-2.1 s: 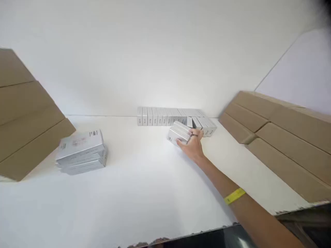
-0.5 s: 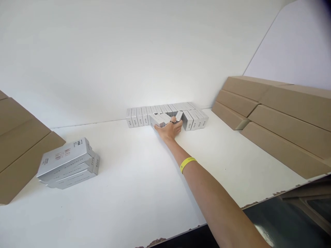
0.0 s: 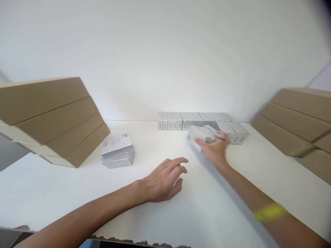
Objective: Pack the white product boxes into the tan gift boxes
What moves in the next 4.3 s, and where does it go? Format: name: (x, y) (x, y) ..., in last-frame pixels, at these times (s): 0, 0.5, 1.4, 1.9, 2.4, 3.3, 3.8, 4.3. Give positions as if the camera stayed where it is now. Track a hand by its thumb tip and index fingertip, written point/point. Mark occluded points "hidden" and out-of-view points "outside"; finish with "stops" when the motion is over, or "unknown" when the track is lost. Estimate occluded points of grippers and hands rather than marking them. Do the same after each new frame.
bunch of white product boxes: (199, 143) (215, 164) (208, 157) (168, 107) (153, 117) (125, 136) stops
left hand: (181, 181)/(188, 176) (173, 179)/(178, 170) (173, 180)/(175, 166) (176, 180)/(176, 163) (175, 179)/(175, 161) (171, 180)/(173, 168) (174, 183)/(172, 169) (174, 184)/(173, 170)

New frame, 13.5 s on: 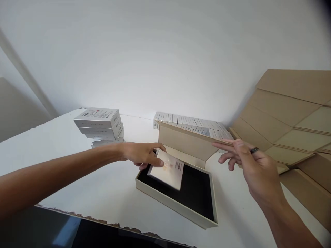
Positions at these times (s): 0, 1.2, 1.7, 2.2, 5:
white product box: (167, 169) hidden (145, 176) hidden hidden
white product box: (97, 117) (97, 117) (96, 111) (149, 175) (150, 171)
white product box: hidden hidden (98, 127) (98, 127) (81, 132)
left hand: (167, 163)/(165, 156) (162, 205)/(177, 177) (95, 118)/(120, 102) (130, 186)/(140, 159) (108, 160)/(102, 136)

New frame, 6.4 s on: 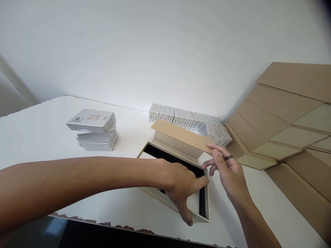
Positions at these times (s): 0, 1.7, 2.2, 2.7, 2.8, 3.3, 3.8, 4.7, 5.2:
tan gift box with hinged lid: (177, 177) hidden hidden (170, 176) (173, 175) (171, 176) (173, 175) (171, 179) (172, 178)
white product box: (192, 200) (168, 193) (168, 193) (168, 193) (168, 193) (168, 193) hidden hidden hidden
white product box: (92, 120) (53, 139) (41, 159) (99, 189) (139, 194) (185, 181) (191, 191) (205, 202) (193, 198)
left hand: (192, 230)/(203, 187) (99, 119)/(104, 98) (39, 173)/(25, 149) (78, 170)/(93, 203) (129, 159)/(135, 194) (189, 166)/(179, 177) (183, 218)/(190, 178) (206, 235)/(203, 181) (147, 224)/(166, 184)

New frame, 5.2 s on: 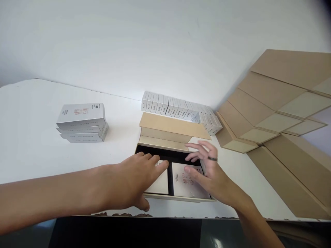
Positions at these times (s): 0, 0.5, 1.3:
white product box: (189, 181) (185, 184) (182, 181)
right hand: (186, 166)/(191, 143) (177, 210)/(174, 176) (179, 204)/(174, 190)

